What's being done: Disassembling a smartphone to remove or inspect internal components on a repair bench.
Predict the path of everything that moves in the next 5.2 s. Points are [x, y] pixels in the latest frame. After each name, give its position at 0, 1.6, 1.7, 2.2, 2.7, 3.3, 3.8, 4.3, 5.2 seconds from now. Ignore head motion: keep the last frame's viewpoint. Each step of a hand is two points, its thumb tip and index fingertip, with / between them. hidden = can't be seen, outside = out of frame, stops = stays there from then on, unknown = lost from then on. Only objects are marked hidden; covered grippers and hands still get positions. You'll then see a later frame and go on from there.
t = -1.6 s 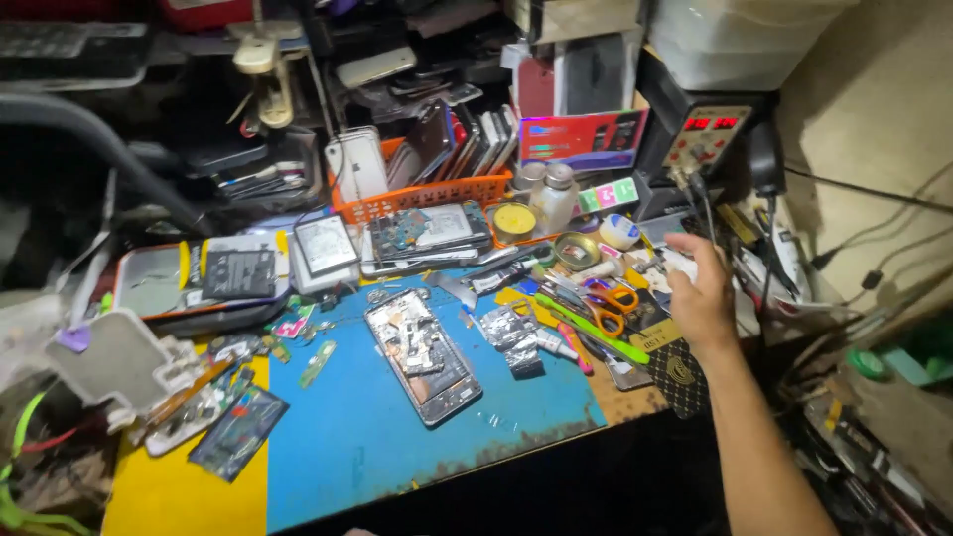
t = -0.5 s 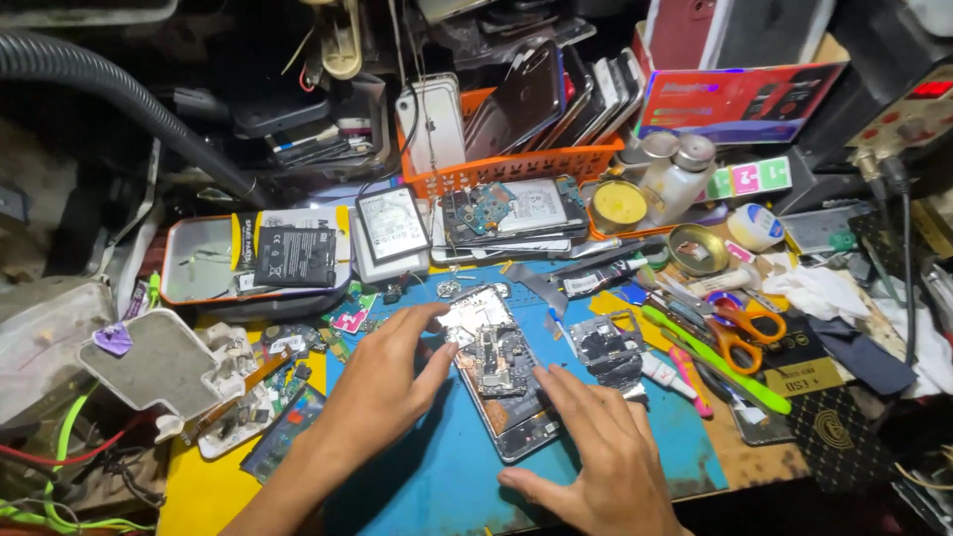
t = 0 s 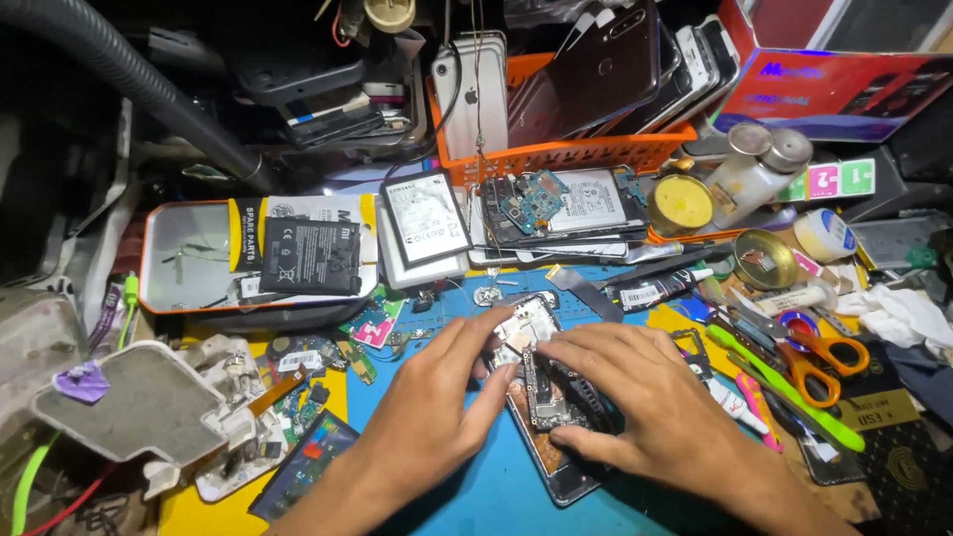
black phone motherboard: [545, 387] [512, 370] [511, 370] [530, 382] [531, 386] [525, 389] [478, 397] [515, 398] [522, 402]
green toothbrush: [785, 389] [785, 389] [785, 389] [785, 389] [785, 389] [785, 389] [755, 368] [765, 347] [638, 392]
left hand: [512, 374]/[516, 315] [501, 371]/[497, 353] [498, 369]/[496, 357] [497, 374]/[510, 363] [494, 370]/[505, 359] [517, 402]/[519, 368] [492, 394]/[492, 370] [519, 397]/[525, 358] [525, 405]/[536, 366]
right hand: [550, 435]/[543, 348] outside/[881, 485] outside/[835, 458] [549, 420]/[565, 351] [556, 418]/[568, 340] [555, 425]/[571, 349] [800, 367]/[795, 342] [748, 341]/[750, 328] [571, 408]/[558, 373]

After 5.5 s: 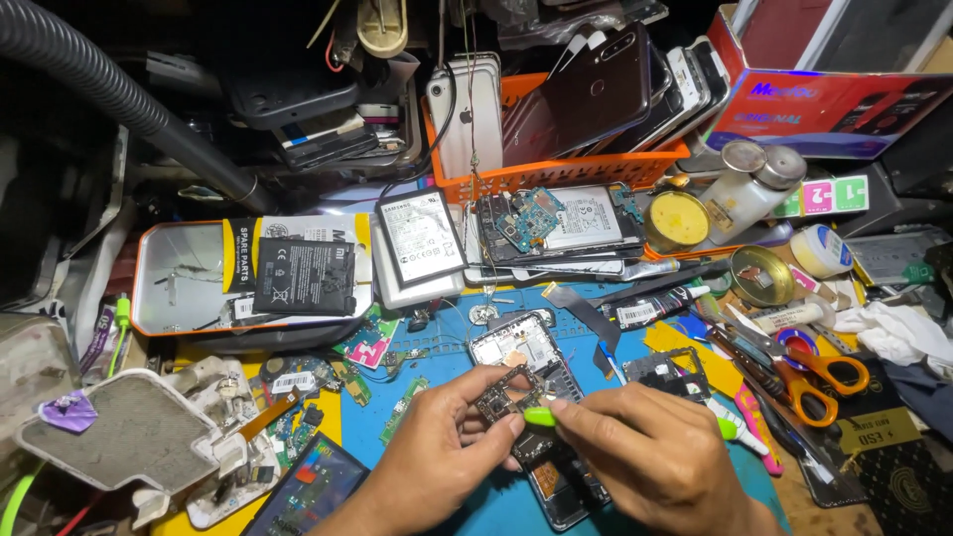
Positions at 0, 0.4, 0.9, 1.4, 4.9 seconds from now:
black phone motherboard: [515, 412] [515, 415] [489, 397] [490, 401] [528, 396]
opened smartphone body: [545, 429] [545, 429] [552, 420] [537, 403] [537, 403]
green toothbrush: [630, 423] [656, 381] [683, 472] [658, 357] hidden
left hand: [525, 419]/[532, 387] [520, 425]/[528, 384] [496, 397]/[491, 357] [498, 404]/[492, 361] unknown
right hand: [575, 430]/[563, 396] [591, 393]/[585, 363] [576, 512]/[577, 407] [577, 397]/[579, 339] unknown

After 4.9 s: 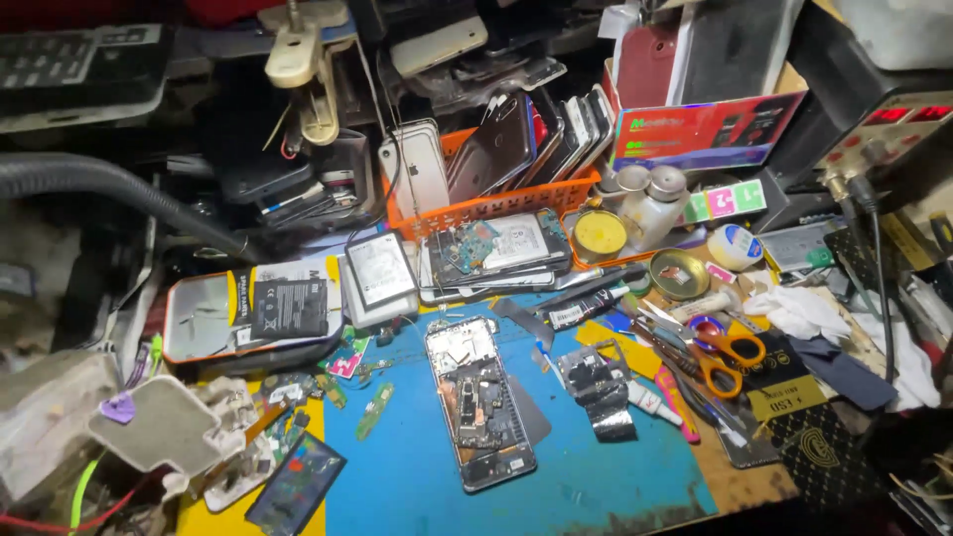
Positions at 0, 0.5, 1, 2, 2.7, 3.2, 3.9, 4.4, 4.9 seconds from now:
black phone motherboard: [478, 409] [478, 409] [478, 409] [478, 409] [485, 419] [493, 408] [499, 409] [495, 406] [429, 357]
green toothbrush: hidden hidden outside [699, 369] [680, 357] stops

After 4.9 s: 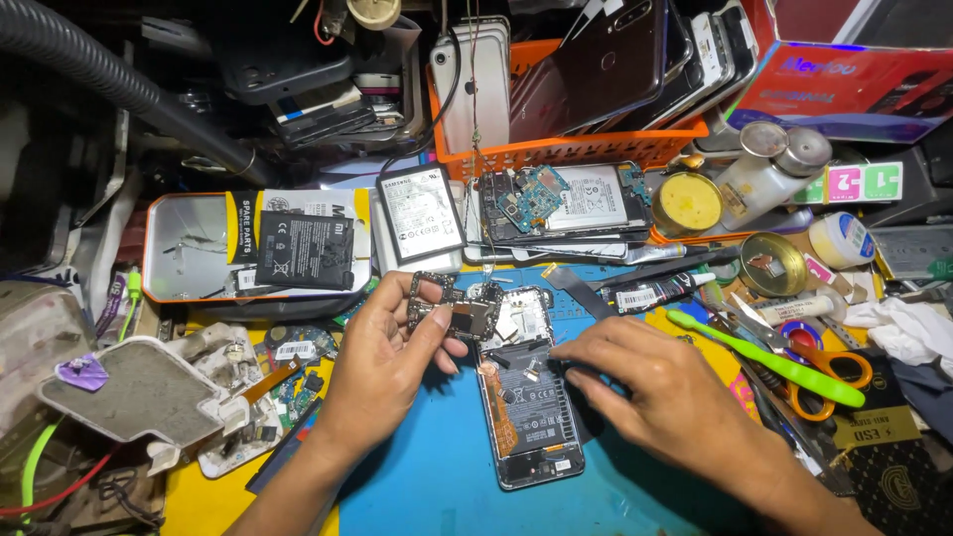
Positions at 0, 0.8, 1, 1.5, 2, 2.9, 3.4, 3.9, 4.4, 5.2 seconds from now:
black phone motherboard: [454, 311] [477, 304] [488, 329] [509, 358] [513, 363] [506, 370] [495, 369] [495, 370] [518, 358] [527, 360]
left hand: [448, 314]/[442, 306] [466, 301]/[468, 279] [478, 331]/[480, 290] [500, 358]/[506, 318] [501, 356]/[504, 330] [507, 361]/[502, 348] [493, 361]/[496, 354] [495, 360]/[497, 351] [505, 363]/[503, 361] [508, 369]/[505, 370]
right hand: [571, 376]/[558, 351] [511, 345]/[520, 335] [541, 323]/[537, 302] [564, 331]/[556, 311] [542, 350]/[538, 324] [524, 367]/[516, 348] [522, 376]/[511, 357] [523, 377]/[508, 358] [517, 370]/[517, 336] [520, 367]/[518, 337]

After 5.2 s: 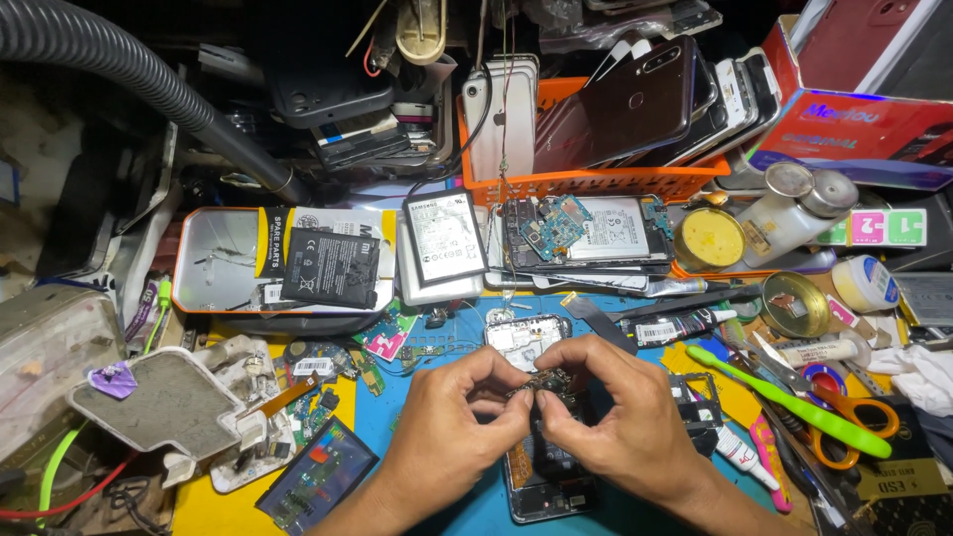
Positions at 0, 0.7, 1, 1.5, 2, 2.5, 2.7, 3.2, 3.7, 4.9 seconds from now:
left hand: [530, 399]/[526, 399] [524, 385]/[527, 381] [525, 387]/[522, 382] [535, 396]/[522, 393] [533, 395]/[525, 390] [532, 401]/[527, 398] [534, 401]/[529, 398] [537, 405]/[533, 395] [535, 400]/[534, 379] [537, 404]/[538, 377]
right hand: [543, 397]/[542, 367] [545, 391]/[540, 350] [546, 393]/[542, 352] [548, 399]/[544, 359] [547, 399]/[547, 359] [549, 403]/[548, 366] [551, 404]/[550, 364] [556, 402]/[560, 362] [555, 389]/[555, 356] [559, 391]/[565, 358]

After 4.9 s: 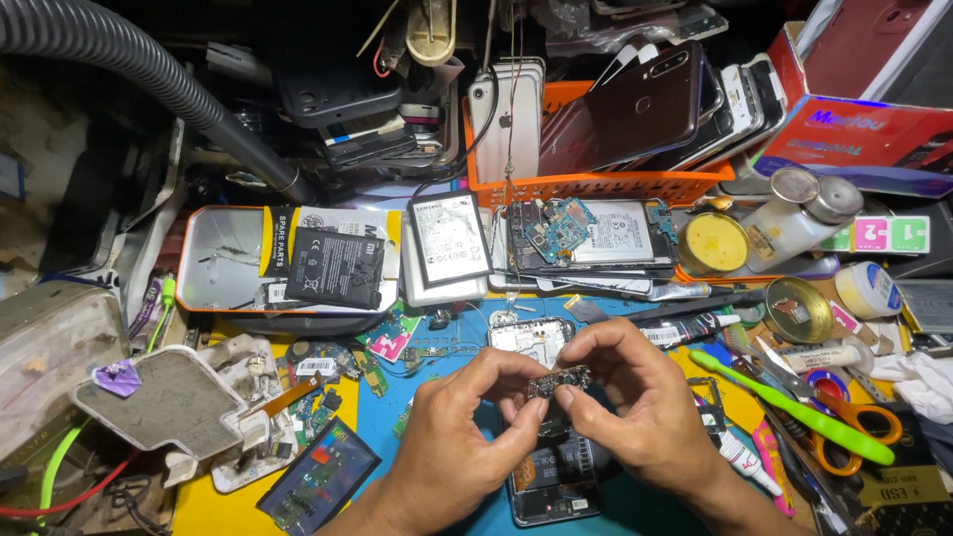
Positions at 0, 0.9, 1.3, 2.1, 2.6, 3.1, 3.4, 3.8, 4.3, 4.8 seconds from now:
black phone motherboard: [557, 390] [561, 391] [560, 390] [561, 395] [556, 392] [547, 388] [544, 384] [543, 385] [532, 400] [536, 404]
right hand: [563, 392]/[569, 359] [565, 398]/[569, 362] [564, 399]/[574, 358] [566, 401]/[577, 362] [563, 399]/[580, 367] [561, 392]/[571, 367] [559, 397]/[569, 364] [556, 396]/[568, 367] [557, 397]/[553, 379] [557, 402]/[564, 396]

